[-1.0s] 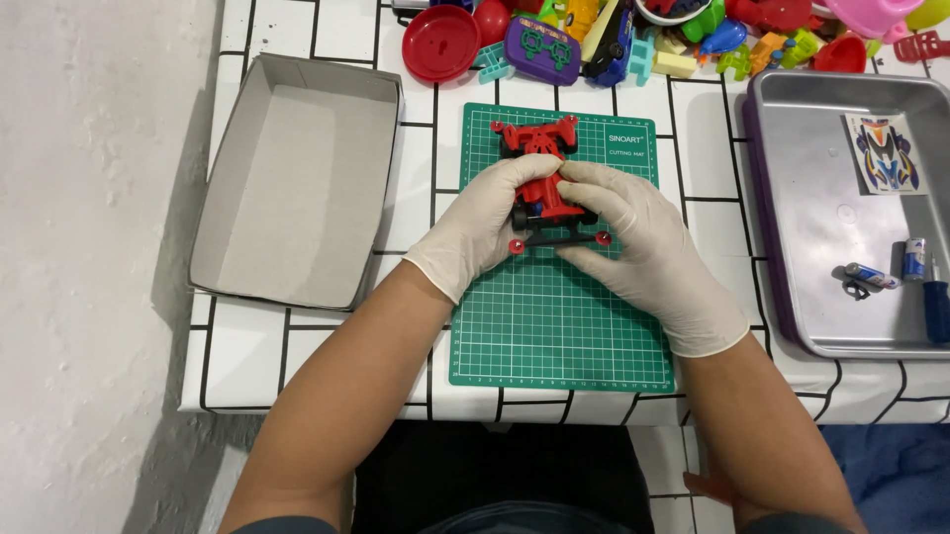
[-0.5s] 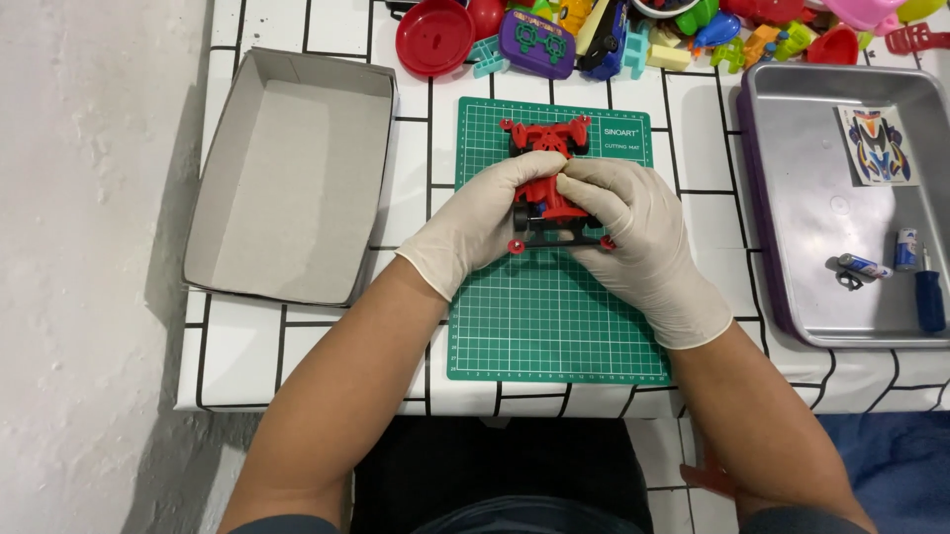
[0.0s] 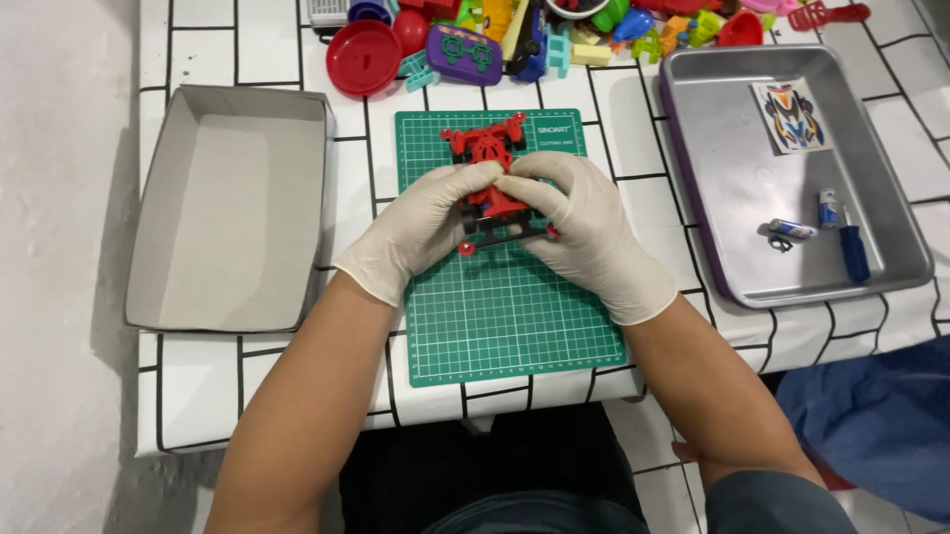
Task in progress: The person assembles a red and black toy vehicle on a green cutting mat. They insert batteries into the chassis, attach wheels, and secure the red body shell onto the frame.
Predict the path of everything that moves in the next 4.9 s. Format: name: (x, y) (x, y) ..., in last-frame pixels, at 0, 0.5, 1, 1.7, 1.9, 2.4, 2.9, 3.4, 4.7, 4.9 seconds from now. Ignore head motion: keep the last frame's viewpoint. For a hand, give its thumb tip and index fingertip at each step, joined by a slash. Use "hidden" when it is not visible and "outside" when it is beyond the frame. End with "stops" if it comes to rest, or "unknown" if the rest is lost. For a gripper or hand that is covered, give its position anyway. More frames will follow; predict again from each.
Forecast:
red and black toy car: (491, 178) (511, 187) (494, 168) (453, 139) (434, 129) (430, 125) (427, 128) (448, 141) (466, 159) (464, 160)
small black plastic clip: (779, 243) (786, 251) (791, 257) (528, 217) (497, 200) (489, 205) (496, 198) (492, 190) stops
left hand: (505, 166)/(509, 169) (520, 181)/(526, 188) (506, 170)/(512, 155) (459, 121)/(464, 122) (435, 104)/(437, 105) (427, 101)/(427, 103) (429, 104)/(427, 105) (459, 113)/(460, 120) (476, 132)/(485, 138) (477, 131)/(486, 139)
right hand: (500, 201)/(493, 178) (721, 232)/(739, 188) (790, 251)/(785, 250) (528, 213)/(520, 208) (499, 202)/(493, 191) (512, 222)/(496, 216) (506, 209)/(499, 193) (495, 192)/(492, 192) (496, 191)/(504, 193) (499, 184)/(499, 188)

